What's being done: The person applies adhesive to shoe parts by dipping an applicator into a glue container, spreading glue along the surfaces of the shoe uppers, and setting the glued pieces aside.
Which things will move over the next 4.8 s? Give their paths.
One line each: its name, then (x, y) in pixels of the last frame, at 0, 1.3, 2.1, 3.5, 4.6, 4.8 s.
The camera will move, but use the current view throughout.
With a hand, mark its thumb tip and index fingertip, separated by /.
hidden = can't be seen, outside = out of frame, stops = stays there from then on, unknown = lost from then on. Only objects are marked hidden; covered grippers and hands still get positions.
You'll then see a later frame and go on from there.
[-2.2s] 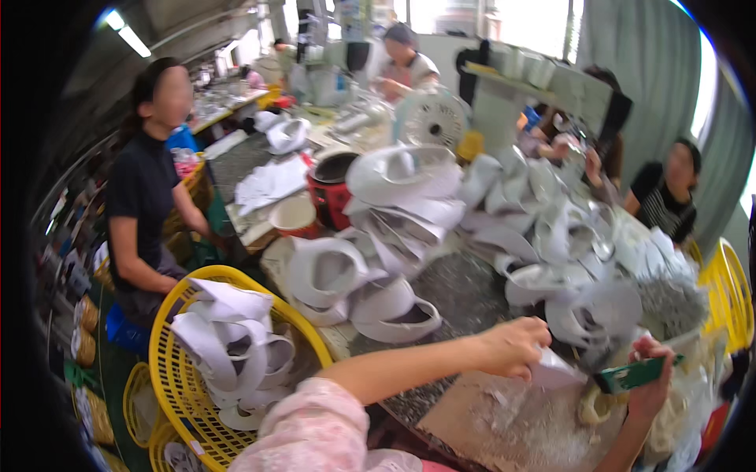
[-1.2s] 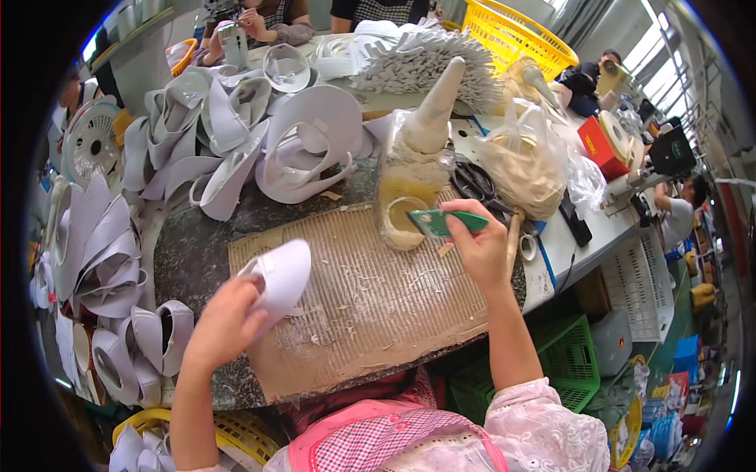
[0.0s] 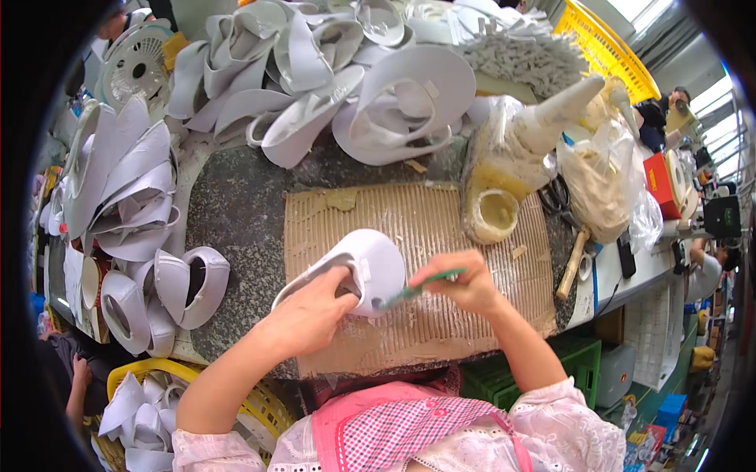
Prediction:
green glue brush: (416, 288) (431, 235) (373, 268) (453, 261) (421, 297) (410, 299)
white shoe upper: (352, 274) (353, 243) (324, 237) (371, 274) (331, 255) (355, 267)
left hand: (341, 318)/(350, 302) (276, 240)/(351, 229) (231, 227)/(316, 206) (272, 242)/(372, 232) (390, 268)/(370, 252) (330, 273)/(312, 259)
right hand: (426, 273)/(414, 267) (441, 250)/(442, 236) (398, 287)/(392, 279) (455, 284)/(452, 281) (424, 307)/(424, 298) (413, 311)/(409, 302)

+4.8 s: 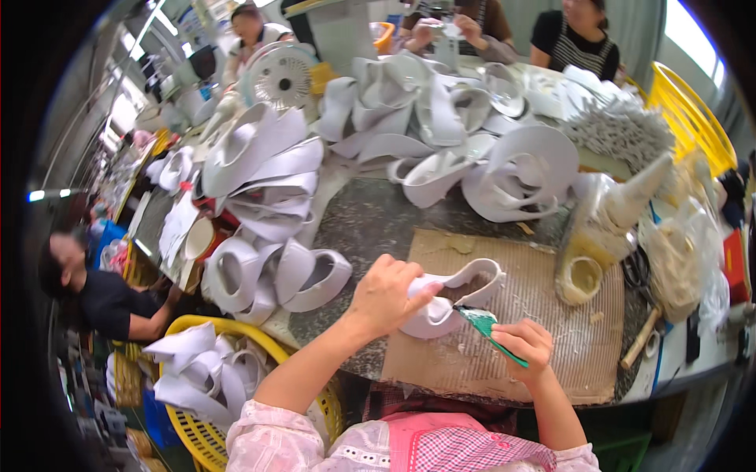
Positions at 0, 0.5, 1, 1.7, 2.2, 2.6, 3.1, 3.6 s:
green glue brush: (489, 332) (428, 332) (447, 335) (461, 329) (439, 338) (435, 337) (453, 311) (489, 319)
white shoe upper: (451, 295) (427, 290) (430, 293) (424, 288) (432, 290) (420, 283) (416, 287) (420, 281)
left hand: (431, 294)/(417, 281) (376, 279)/(379, 273) (378, 279)/(379, 271) (381, 291)/(392, 282) (389, 297)/(394, 293) (372, 290)/(377, 282) (369, 293)/(374, 286) (373, 290)/(377, 280)
right hand: (489, 343)/(488, 333) (443, 342)/(433, 334) (460, 342)/(450, 335) (476, 334)/(473, 329) (452, 339)/(447, 335) (448, 341)/(440, 331) (468, 312)/(448, 309) (496, 324)/(493, 312)

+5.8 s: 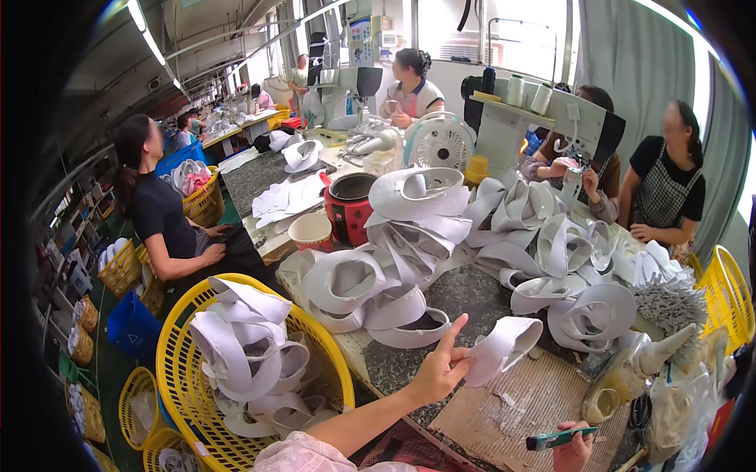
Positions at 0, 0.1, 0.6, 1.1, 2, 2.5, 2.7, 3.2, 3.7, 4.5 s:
green glue brush: (558, 438) (560, 439) (559, 439) (561, 443) (609, 425) (564, 411) (540, 419) (586, 441) (586, 447) (563, 382)
white shoe upper: (502, 349) (507, 351) (510, 359) (501, 359) (538, 376) (561, 383) (552, 382) (572, 375) (556, 312) (529, 387)
left hand: (469, 361)/(471, 331) (469, 365)/(475, 335) (469, 366)/(480, 354) (462, 369)/(471, 356) (505, 362)/(519, 354) (560, 360)/(573, 361) (547, 359)/(563, 361) (549, 363)/(574, 364) (523, 333)/(546, 327) (499, 431)/(511, 424)
right hand: (581, 433)/(576, 426) (582, 434)/(576, 427) (580, 434)/(575, 430) (583, 438)/(582, 434) (617, 433)/(618, 426) (557, 420)/(559, 411) (543, 431)/(544, 420) (604, 435)/(600, 430) (607, 442)/(605, 436) (564, 380)/(563, 379)

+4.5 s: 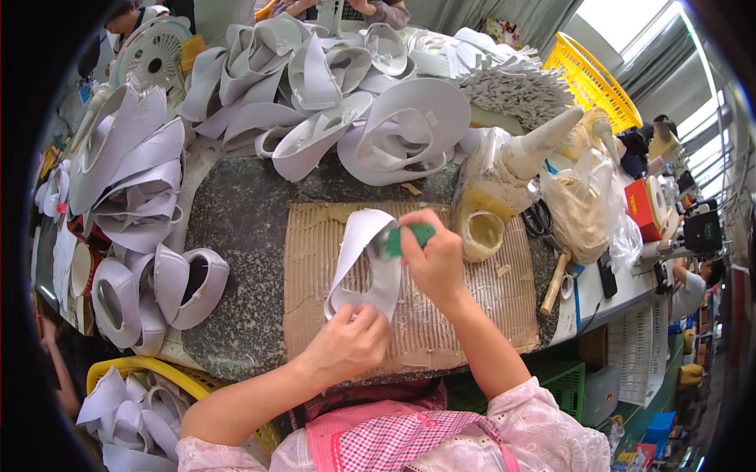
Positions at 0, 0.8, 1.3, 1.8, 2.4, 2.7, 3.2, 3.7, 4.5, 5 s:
green glue brush: (404, 240) (341, 290) (349, 297) (400, 311) (431, 330) (432, 318) (432, 318) hidden hidden (464, 287)
white shoe upper: (364, 267) (342, 278) (339, 285) (344, 277) (339, 257) (192, 158) (97, 134) (98, 131) (85, 144) (85, 144)
left hand: (368, 341)/(374, 325) (333, 343)/(332, 328) (327, 346)/(332, 332) (327, 343)/(329, 328) (294, 251)/(294, 248) (179, 148)/(188, 149) (72, 188)/(74, 188) (70, 189)/(73, 193) (149, 215)/(130, 209) (291, 275)/(283, 281)
right hand: (403, 238)/(402, 235) (363, 301)/(345, 300) (380, 306)/(359, 312) (409, 312)/(398, 314) (445, 315)/(441, 309) (448, 305)/(444, 298) (448, 304)/(444, 297) (454, 299)/(448, 291) (463, 281)/(465, 277) (467, 290)/(468, 278)

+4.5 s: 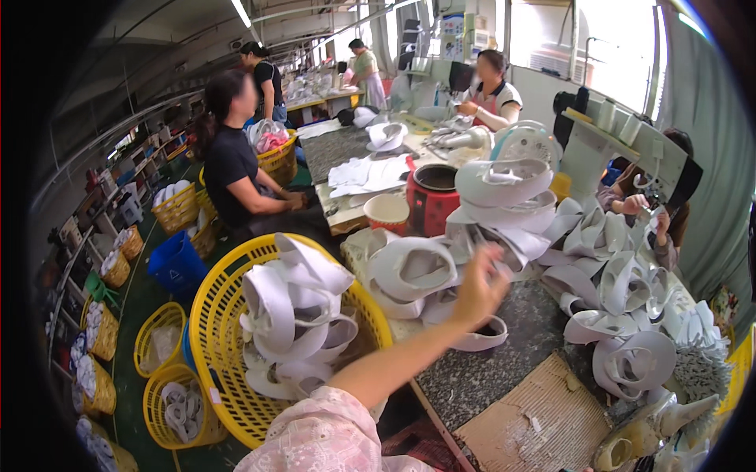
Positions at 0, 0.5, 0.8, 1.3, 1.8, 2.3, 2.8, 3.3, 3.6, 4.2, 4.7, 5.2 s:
white shoe upper: (600, 327) (600, 327) (600, 327) (600, 327) (600, 327) (600, 327) (600, 327) (600, 327) (600, 327) (600, 327) (606, 322) (589, 372)
left hand: (506, 272)/(497, 253) (532, 383)/(522, 381) (509, 372)/(497, 382) (510, 392)/(503, 393) (507, 399)/(498, 407) (509, 409)/(502, 412) (509, 418)/(501, 423) (511, 420)/(500, 422) (516, 415)/(502, 427) (592, 344)/(590, 336) (596, 325)/(591, 317) (578, 319)/(573, 340)

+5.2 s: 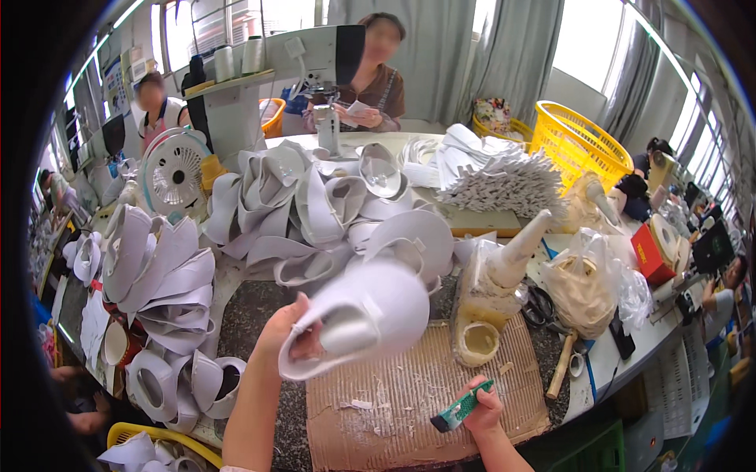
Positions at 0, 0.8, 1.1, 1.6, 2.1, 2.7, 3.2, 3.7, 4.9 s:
green glue brush: (461, 407) (505, 378) (516, 349) (539, 349) (396, 359) (416, 404) (524, 347) (401, 368) (516, 347)
white shoe upper: (357, 319) (341, 332) (343, 332) (344, 377) (348, 387) (348, 386) (341, 385) (349, 376) (375, 364)
left hand: (289, 291)/(305, 311) (352, 363)/(344, 341) (351, 356)/(342, 340) (351, 414)/(346, 395) (344, 417)/(346, 411) (339, 418)/(342, 412) (344, 388)/(347, 367) (287, 365)/(355, 358) (356, 413)/(362, 389)
right hand: (480, 391)/(474, 384) (517, 378)/(517, 366) (522, 343)/(522, 334) (540, 359)/(543, 347) (405, 366)/(399, 357) (428, 397)/(425, 391) (530, 346)/(529, 345) (414, 379)/(413, 370) (524, 349)/(526, 343)

